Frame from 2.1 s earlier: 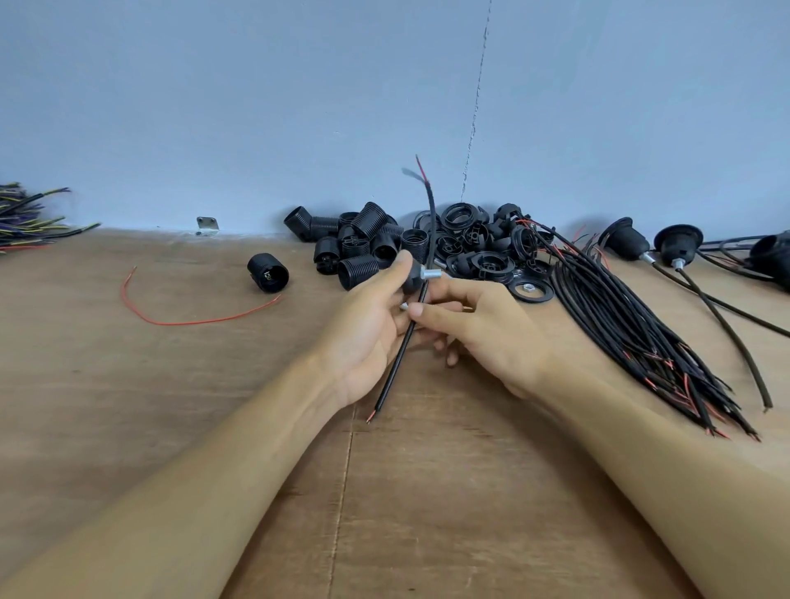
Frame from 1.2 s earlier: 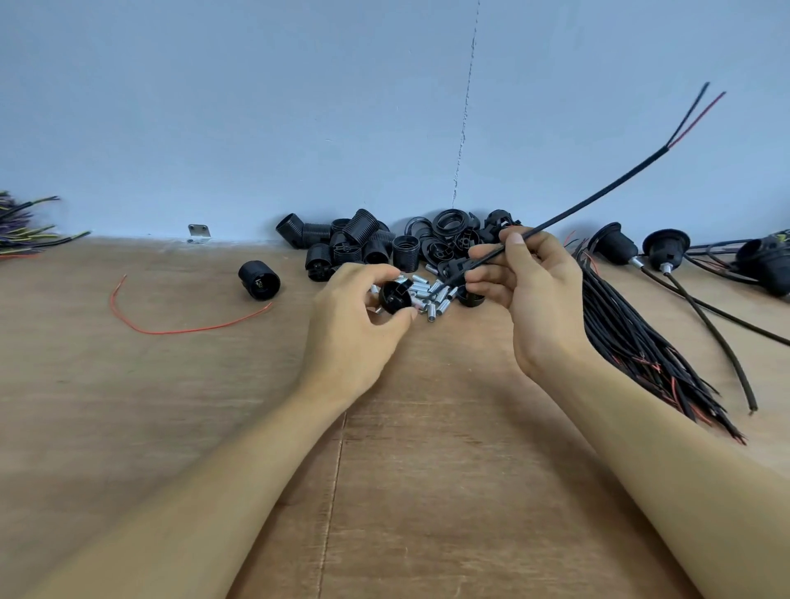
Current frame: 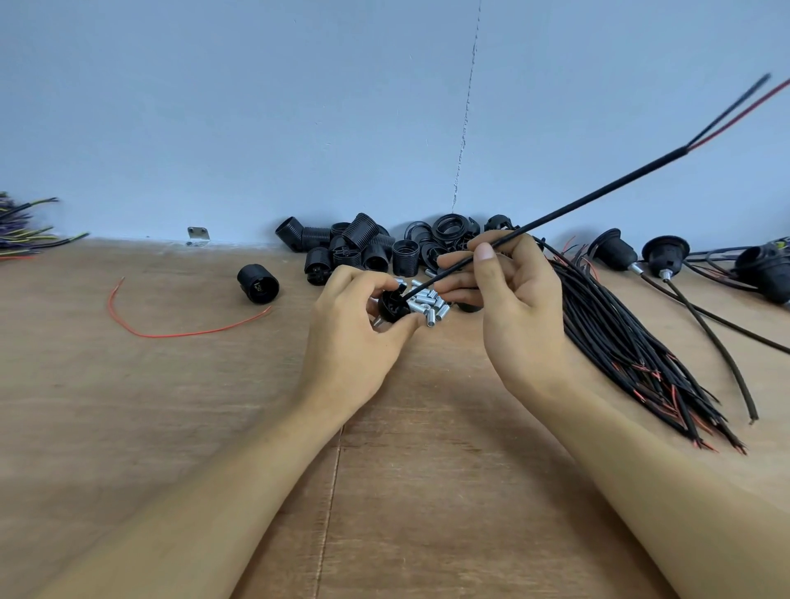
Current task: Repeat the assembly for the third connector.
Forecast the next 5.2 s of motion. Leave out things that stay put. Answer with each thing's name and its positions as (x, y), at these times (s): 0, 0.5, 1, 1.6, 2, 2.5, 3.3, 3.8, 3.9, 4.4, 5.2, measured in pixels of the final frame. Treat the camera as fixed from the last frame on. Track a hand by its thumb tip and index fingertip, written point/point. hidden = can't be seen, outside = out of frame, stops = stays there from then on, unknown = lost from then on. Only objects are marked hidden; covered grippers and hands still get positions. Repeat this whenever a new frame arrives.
black two-core cable: (568, 207) (520, 227) (523, 234) (464, 250) (365, 210) (343, 282) (474, 294) (544, 357) (550, 355) (555, 360) (579, 341)
black socket cap with metal stem: (393, 305) (393, 305) (396, 306) (462, 331) (420, 293) (382, 282) (394, 293) (417, 312) (421, 307) (418, 309) (453, 328)
left hand: (426, 316)/(404, 281) (424, 316)/(404, 284) (427, 315)/(409, 284) (462, 312)/(472, 321) (417, 275)/(420, 274) (385, 269)/(376, 276) (393, 277)/(392, 287) (421, 303)/(407, 295) (421, 302)/(405, 290) (420, 295)/(425, 300) (351, 291)/(358, 277)
right hand: (485, 243)/(473, 251) (484, 239)/(481, 261) (457, 258)/(458, 274) (449, 258)/(438, 296) (427, 273)/(407, 295) (472, 271)/(463, 286) (564, 251)/(564, 241) (431, 295)/(418, 288) (437, 290)/(422, 288) (428, 292)/(417, 277) (456, 307)/(444, 302)

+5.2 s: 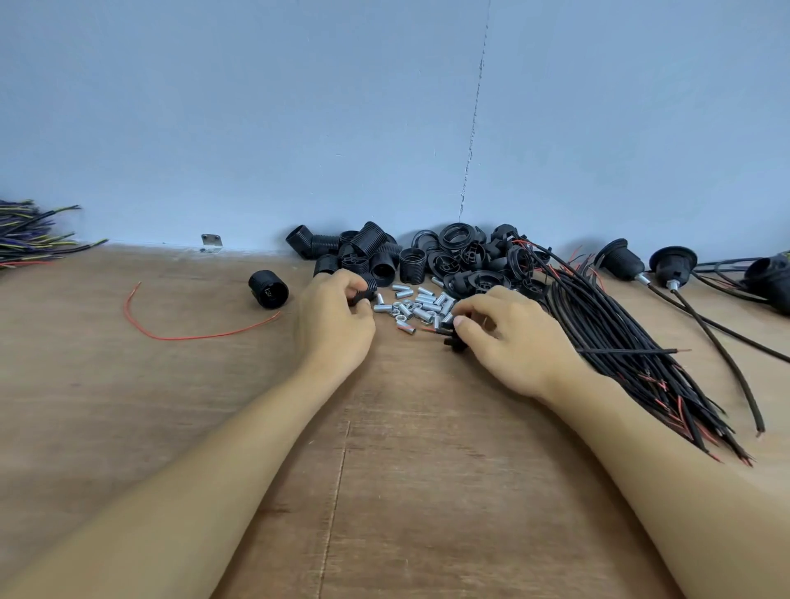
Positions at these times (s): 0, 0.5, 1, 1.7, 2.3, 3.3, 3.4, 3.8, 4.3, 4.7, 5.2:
black two-core cable: (583, 351) (557, 353) (568, 352) (572, 344) (573, 347) (576, 348) (575, 348) (573, 344) (560, 339) stops
black socket cap with metal stem: (458, 336) (464, 336) (481, 328) (473, 345) (474, 344) (483, 317) (483, 317) (482, 313) (474, 319) (476, 321) (470, 331)
black threaded socket body: (362, 289) (365, 286) (400, 290) (414, 331) (412, 333) (398, 323) (398, 323) (399, 324) (399, 327) (399, 330) (403, 342)
left hand: (358, 298)/(366, 284) (363, 296)/(360, 264) (405, 314)/(392, 282) (421, 351)/(423, 303) (434, 353)/(420, 311) (422, 339)/(402, 305) (423, 340)/(403, 307) (422, 338)/(406, 309) (411, 343)/(405, 307) (405, 344)/(405, 310) (415, 356)/(411, 324)
right hand: (461, 315)/(449, 310) (429, 335)/(421, 328) (451, 322)/(438, 323) (441, 361)/(436, 364) (434, 353)/(435, 356) (433, 314)/(436, 319) (433, 313)/(435, 319) (431, 315)/(433, 319) (423, 321)/(425, 323) (428, 322)/(429, 323) (427, 329)/(427, 332)

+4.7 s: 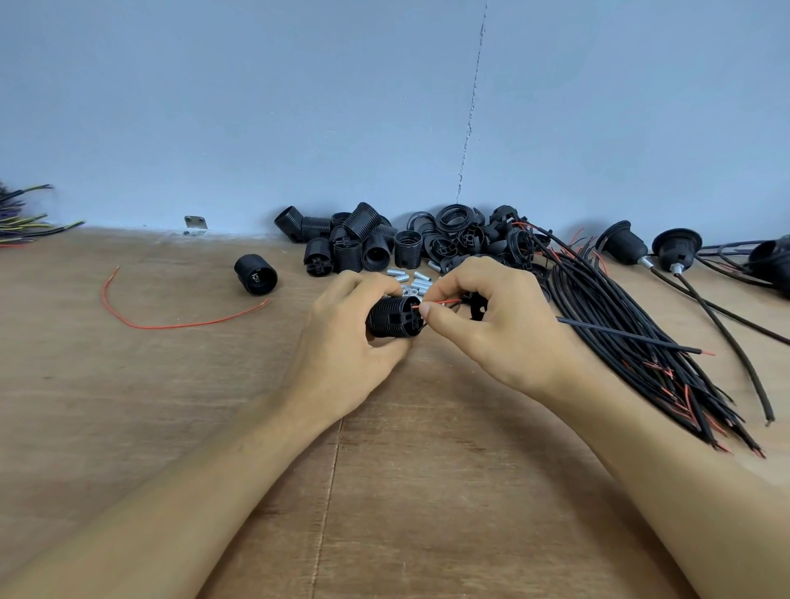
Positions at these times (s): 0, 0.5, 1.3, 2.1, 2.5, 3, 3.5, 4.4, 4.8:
black two-core cable: (568, 321) (569, 327) (570, 353) (567, 353) (574, 354) (569, 360) (568, 358) (588, 363) (574, 366)
black socket cap with metal stem: (476, 306) (470, 317) (466, 325) (461, 327) (470, 325) (459, 327) (456, 329) (458, 351) (453, 357)
left hand: (402, 331)/(401, 295) (412, 343)/(408, 310) (406, 337)/(407, 307) (402, 338)/(407, 316) (407, 336)/(405, 296) (412, 341)/(408, 302) (408, 339)/(407, 295) (404, 340)/(405, 295) (404, 346)/(407, 302)
right hand: (426, 308)/(427, 309) (424, 316)/(425, 319) (427, 316)/(426, 324) (427, 317)/(427, 327) (428, 321)/(426, 316) (421, 318)/(422, 321) (413, 330)/(418, 330) (417, 300)/(416, 312) (417, 319)/(425, 325)

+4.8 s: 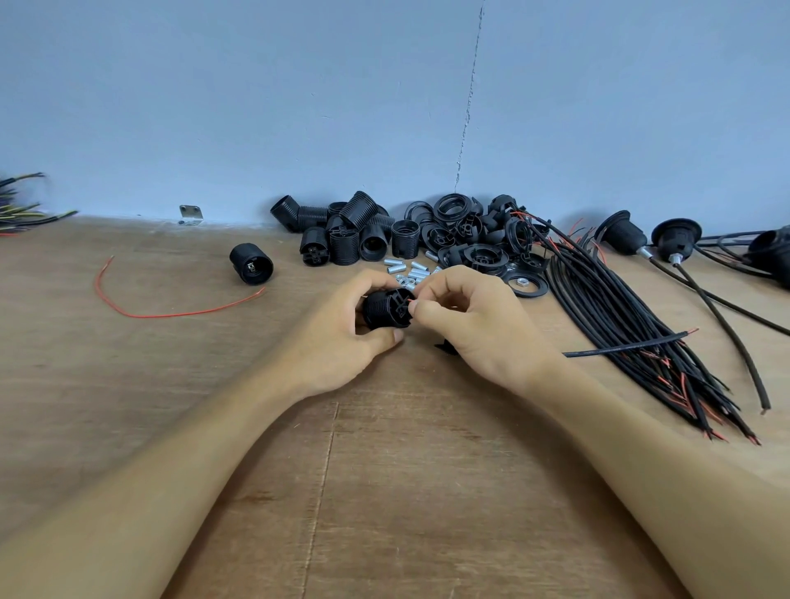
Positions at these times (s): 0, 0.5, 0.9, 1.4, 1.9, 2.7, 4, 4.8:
black two-core cable: (570, 354) (571, 355) (572, 356) (569, 349) (566, 348) (568, 347) (645, 344) (616, 344)
black socket cap with metal stem: (449, 346) (449, 345) (448, 346) (459, 318) (454, 321) (456, 318) (447, 305) (429, 323)
left hand: (400, 336)/(403, 290) (404, 335)/(405, 290) (404, 333)/(405, 284) (402, 332)/(401, 281) (408, 334)/(404, 282) (404, 331)/(402, 279) (400, 328)/(397, 279) (395, 311)/(401, 276)
right hand: (413, 307)/(421, 314) (413, 313)/(421, 318) (413, 314)/(418, 318) (420, 314)/(418, 319) (421, 314)/(422, 323) (421, 318)/(417, 319) (436, 320)/(440, 292) (423, 322)/(413, 319)

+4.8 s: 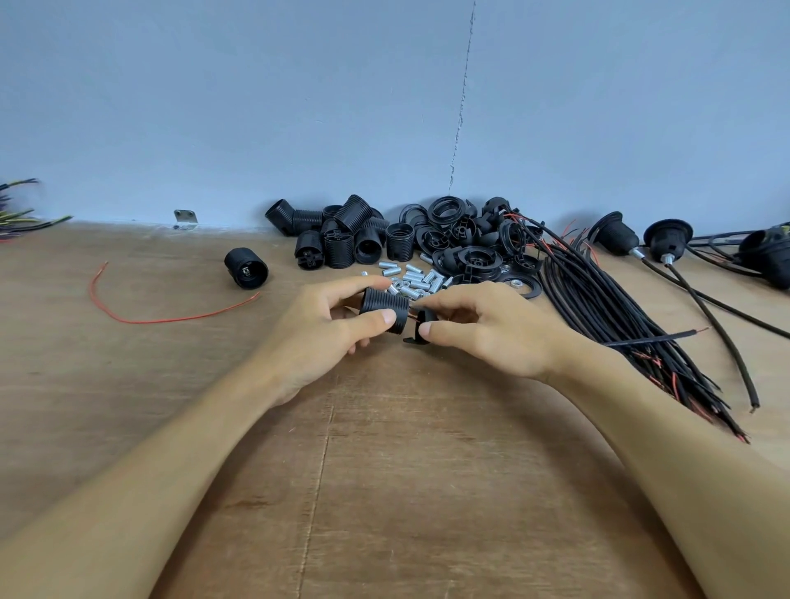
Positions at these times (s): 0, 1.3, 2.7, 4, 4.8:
black two-core cable: (607, 345) (546, 318) (534, 324) (486, 337) (458, 343)
black socket cap with metal stem: (423, 326) (417, 307) (411, 309) (405, 301) (385, 300)
black threaded socket body: (385, 309) (384, 308) (384, 300) (407, 270) (396, 273)
black shade ring: (518, 287) (518, 287) (518, 287) (454, 243) (409, 250)
left hand: (390, 314)/(395, 280) (386, 279)/(389, 310) (393, 297)/(381, 283) (426, 285)/(417, 241) (429, 282)/(417, 262)
right hand: (417, 324)/(407, 322) (411, 312)/(411, 323) (402, 310)/(390, 289) (483, 234)/(470, 242) (415, 261)/(407, 252)

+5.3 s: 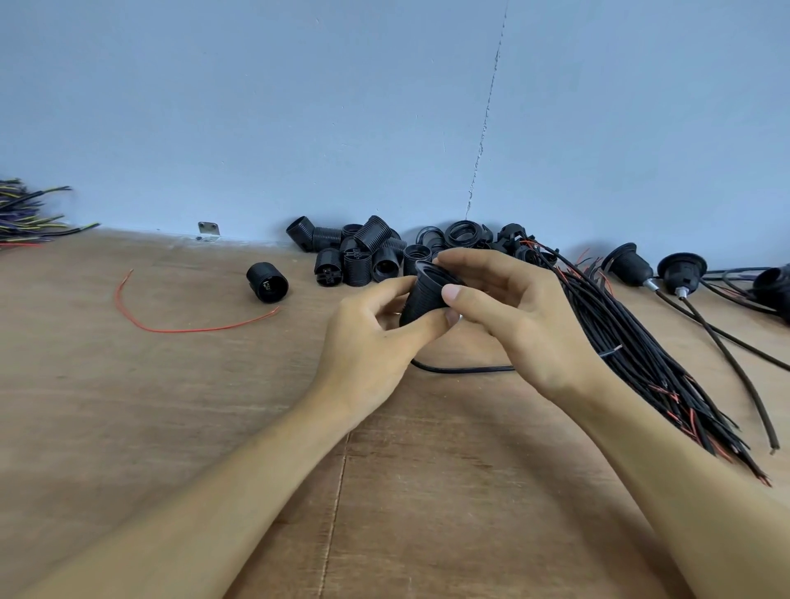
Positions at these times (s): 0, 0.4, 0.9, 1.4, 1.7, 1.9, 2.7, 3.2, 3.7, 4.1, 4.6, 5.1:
black two-core cable: (481, 369) (481, 370) (481, 373) (481, 374) (478, 374) (476, 374) (466, 372) (480, 374) (478, 383) (483, 382) stops
black threaded socket body: (425, 298) (424, 298) (423, 297) (420, 301) (431, 315) (430, 313) (416, 309) (423, 309) (418, 307) (425, 316) (428, 317) (434, 322)
black shade ring: (441, 278) (440, 277) (438, 275) (439, 280) (453, 294) (454, 293) (443, 288) (451, 286) (434, 287) (446, 301) (448, 299) (455, 308)
left hand: (458, 309)/(448, 287) (458, 308)/(452, 288) (457, 309)/(455, 292) (455, 308)/(455, 295) (465, 323)/(463, 313) (460, 317)/(458, 307) (450, 313)/(448, 295) (456, 316)/(452, 295) (452, 307)/(447, 296) (466, 317)/(452, 303) (460, 323)/(454, 304) (460, 333)/(451, 300)
right hand: (452, 290)/(439, 258) (447, 287)/(441, 257) (447, 285)/(433, 258) (434, 294)/(443, 259) (422, 289)/(416, 268) (424, 282)/(414, 266) (429, 276)/(417, 268) (425, 286)/(429, 254) (447, 268)/(428, 296) (438, 271)/(443, 309) (454, 254)/(429, 314) (446, 263)/(472, 329)

